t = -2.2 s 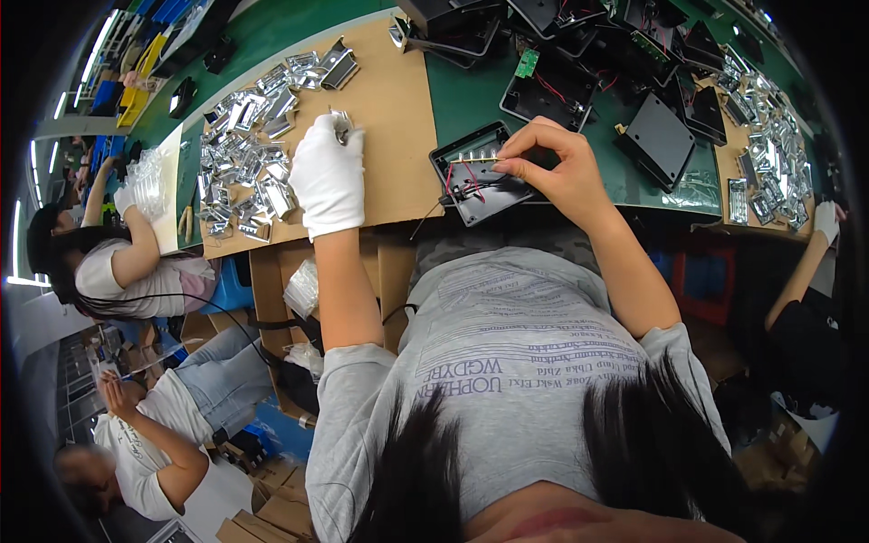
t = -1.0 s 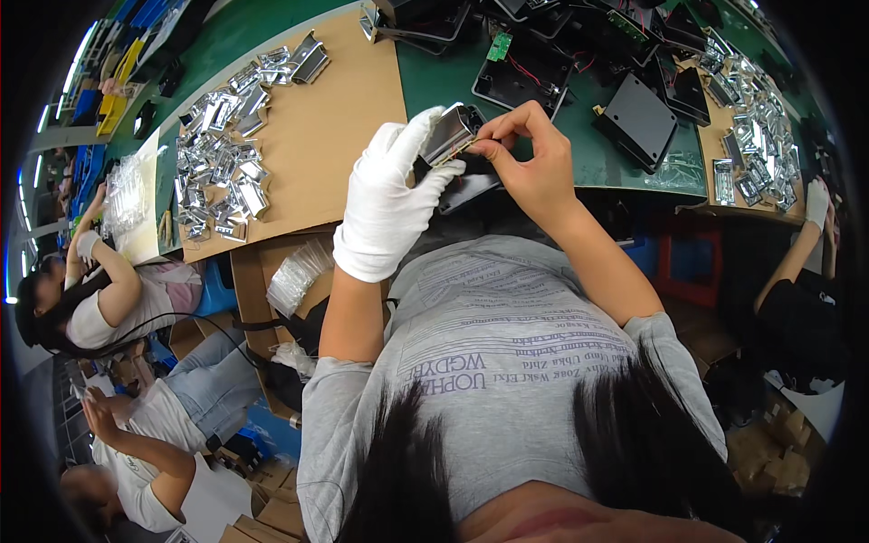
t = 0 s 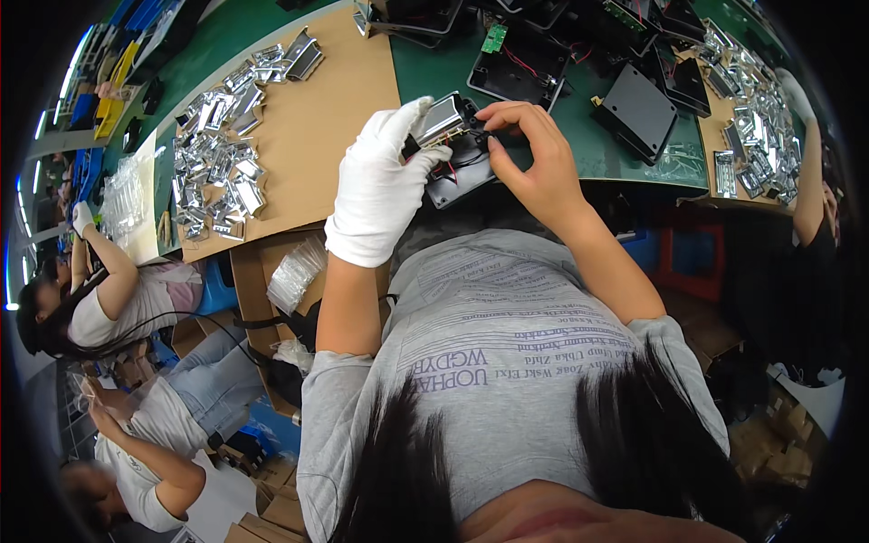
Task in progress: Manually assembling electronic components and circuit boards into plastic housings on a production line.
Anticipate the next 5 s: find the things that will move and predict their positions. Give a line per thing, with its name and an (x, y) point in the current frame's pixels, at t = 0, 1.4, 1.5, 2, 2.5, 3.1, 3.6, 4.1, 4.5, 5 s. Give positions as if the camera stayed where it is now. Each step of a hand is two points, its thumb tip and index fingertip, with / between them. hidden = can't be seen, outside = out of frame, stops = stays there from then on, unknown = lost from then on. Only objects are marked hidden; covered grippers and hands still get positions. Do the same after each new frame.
black housing with wired circuit board: (458, 160) (341, 66) (278, 8) (141, 62) stops
black housing with wired circuit board: hidden (246, 2) (242, 9) (232, 28) (243, 24) (351, 121) (359, 102) (421, 93) (491, 238) (678, 333)
black housing with wired circuit board: hidden hidden outside outside outside outside hidden (623, 235) (470, 266) (644, 367)
chrome reflector: (439, 119) (319, 54) (255, 17) outside outside outside outside outside hidden hidden
left hand: (439, 154)/(431, 104) (301, 66)/(307, 57) (249, 15)/(247, 11) (242, 34)/(230, 40) (232, 66)/(225, 55) (361, 173)/(355, 152) (375, 147)/(363, 116) (433, 148)/(429, 108) (450, 238)/(491, 229) (584, 257)/(623, 224)
right hand: (492, 147)/(489, 130) (507, 156)/(515, 142) (502, 164)/(505, 156) (499, 176)/(499, 169) outside outside unknown

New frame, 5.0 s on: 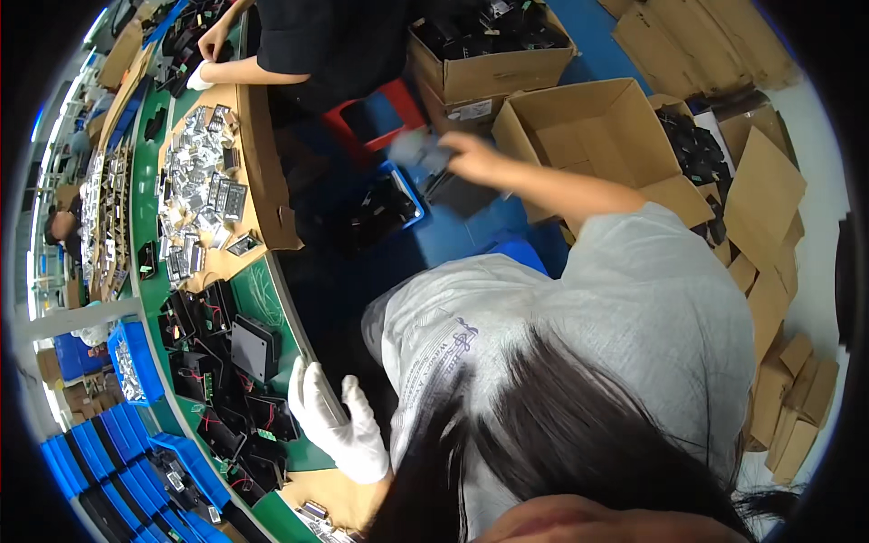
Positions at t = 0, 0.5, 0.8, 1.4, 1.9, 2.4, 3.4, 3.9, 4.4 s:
black housing with wired circuit board: (167, 397) (167, 397) (167, 397) (167, 397) (167, 397) (217, 397) (187, 388) (423, 188) hidden
black housing with wired circuit board: hidden (159, 304) (159, 304) (159, 304) (159, 304) (159, 304) (176, 354) (463, 133) hidden
left hand: (350, 379)/(314, 362) (377, 406)/(352, 398) (376, 409)/(350, 406) (321, 487)/(301, 491) (301, 481)/(284, 485) (303, 477)/(285, 479) (305, 476)/(288, 477) (304, 483)/(287, 484) (290, 485)/(274, 490)
right hand: (448, 165)/(437, 154) (605, 189)/(600, 171) (448, 127)/(435, 116) (307, 414)/(295, 427) (202, 403)/(199, 413) (204, 390)/(201, 387) (183, 369)/(179, 370) (408, 163)/(401, 187) (510, 198)/(514, 199)

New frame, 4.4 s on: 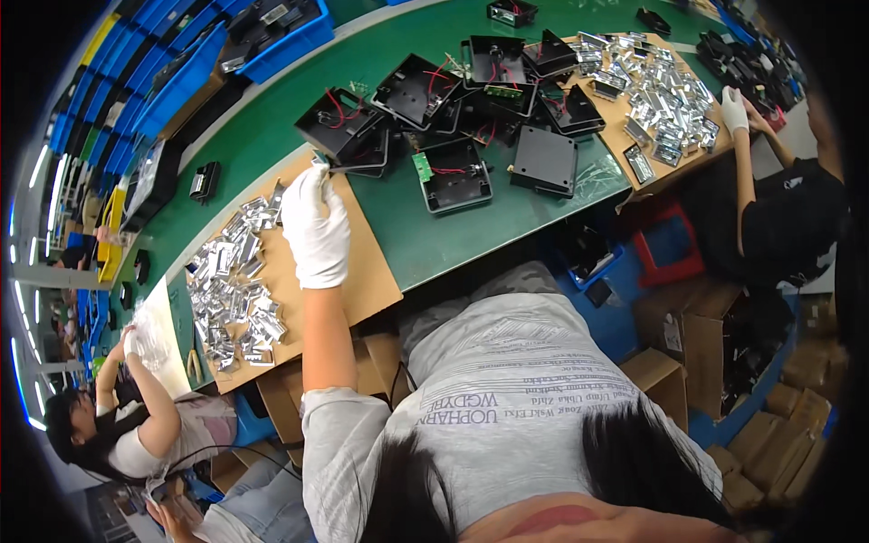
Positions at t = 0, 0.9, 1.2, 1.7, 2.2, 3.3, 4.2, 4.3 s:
black housing with wired circuit board: (339, 124) (384, 268) (390, 272) (390, 258) (393, 260) (395, 274) (402, 278) (401, 278)
chrome reflector: hidden (281, 214) (281, 214) (281, 214) (281, 214) (284, 207) (375, 250) (372, 253)
left hand: (329, 187)/(322, 166) (426, 299)/(405, 291) (396, 309)/(385, 297) (392, 278)/(371, 271) (385, 269)/(374, 253) (284, 223)/(275, 216) (384, 269)/(362, 246) (381, 274)/(358, 247)
right hand: (620, 382)/(616, 383) (414, 213)/(398, 210) (397, 218)/(388, 215) (410, 248)/(396, 242) (405, 256)/(396, 245) (411, 259)/(407, 252) (404, 251)/(407, 245) (406, 253)/(407, 246)

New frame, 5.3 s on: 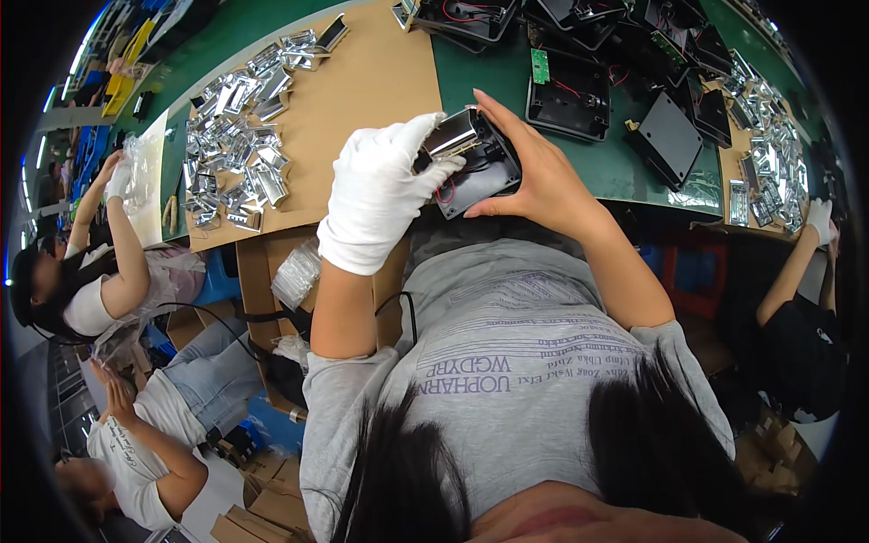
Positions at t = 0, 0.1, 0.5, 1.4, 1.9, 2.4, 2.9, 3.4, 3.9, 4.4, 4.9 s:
black housing with wired circuit board: (470, 166) (470, 166) (470, 165) (476, 164) (476, 167) (491, 159) (502, 212) (487, 205) outside (206, 47) (206, 47)
black housing with wired circuit board: hidden hidden hidden hidden hidden hidden hidden hidden outside outside (439, 131)
chrome reflector: (449, 136) (452, 135) (457, 138) (470, 138) (473, 141) (498, 131) (508, 228) (502, 198) outside (197, 47) (197, 47)
left hand: (447, 161)/(441, 117) (447, 162)/(441, 117) (445, 163)/(441, 121) (443, 166)/(433, 133) (443, 139)/(427, 134) (458, 148)/(430, 114) (503, 234)/(475, 177) (469, 219)/(445, 154) outside outside (406, 104)/(423, 89)
right hand: (469, 216)/(474, 95) (468, 215)/(475, 96) (471, 217)/(474, 95) (464, 213)/(474, 99) (462, 208)/(473, 96) (471, 213)/(505, 100) (503, 243)/(515, 177) (512, 220)/(524, 159) (511, 185)/(503, 170) (512, 190)/(500, 177) (524, 177)/(513, 159)

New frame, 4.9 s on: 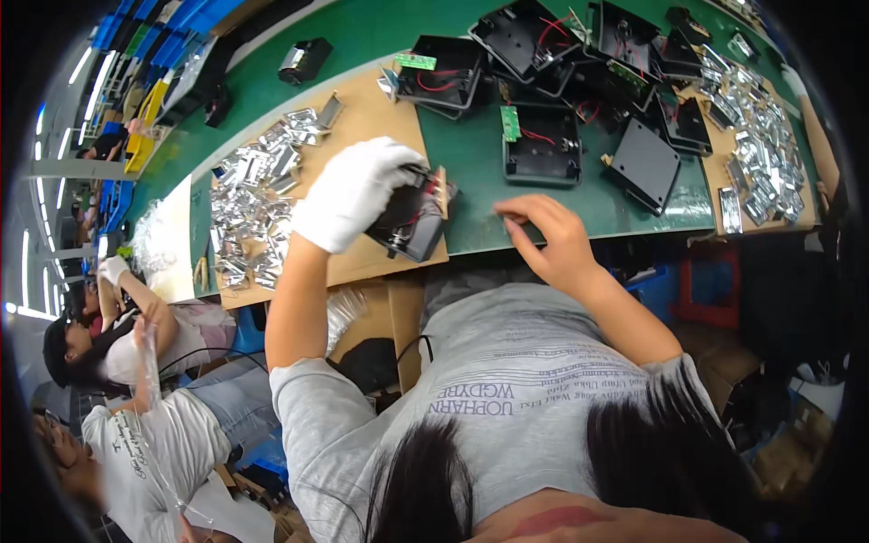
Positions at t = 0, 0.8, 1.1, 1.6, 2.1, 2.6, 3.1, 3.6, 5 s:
black housing with wired circuit board: (411, 214) (439, 220) (442, 221) (445, 228) (442, 214) (447, 214) (466, 219) (464, 215) (477, 202)
left hand: (399, 175)/(411, 160) (449, 260)/(449, 248) (455, 257)/(450, 244) (442, 216)/(422, 197) (464, 252)/(466, 237) (439, 238)/(429, 215) (436, 213)/(423, 181) (452, 222)/(440, 194) (383, 121)/(376, 113)
right hand: (513, 228)/(499, 213) (461, 199)/(457, 187) (460, 184)/(463, 183) (456, 193)/(479, 179) (485, 190)/(500, 184) (477, 196)/(476, 192) (482, 199)/(479, 187) (484, 210)/(480, 192) (493, 216)/(478, 202)

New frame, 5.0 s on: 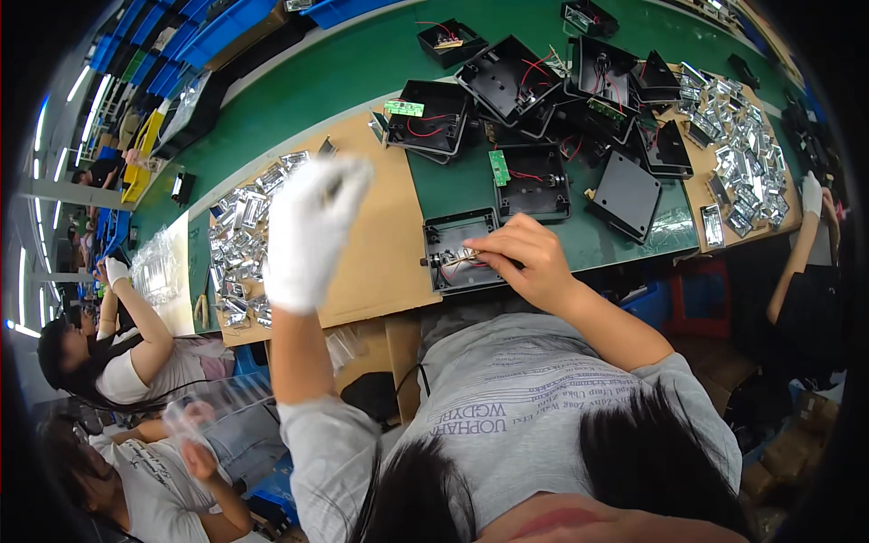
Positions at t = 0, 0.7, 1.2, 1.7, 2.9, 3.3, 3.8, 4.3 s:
black housing with wired circuit board: (449, 42) (376, 52) (358, 207) (347, 175) stops
chrome reflector: (326, 148) (326, 148) (326, 148) hidden (455, 227) (454, 228) (452, 229) (460, 222)
left hand: (371, 175)/(365, 166) (367, 85)/(362, 61) (351, 242)/(345, 208) (337, 144)/(336, 133) (451, 219)/(457, 196) (453, 227)/(458, 204) (448, 261)/(449, 215) (450, 248)/(446, 202)
right hand: (481, 258)/(466, 246) (483, 261)/(467, 251) (484, 261)/(467, 250) (486, 256)/(469, 245) (486, 250)/(484, 245) (480, 248)/(485, 243) (483, 243)/(486, 235) (495, 270)/(496, 257)

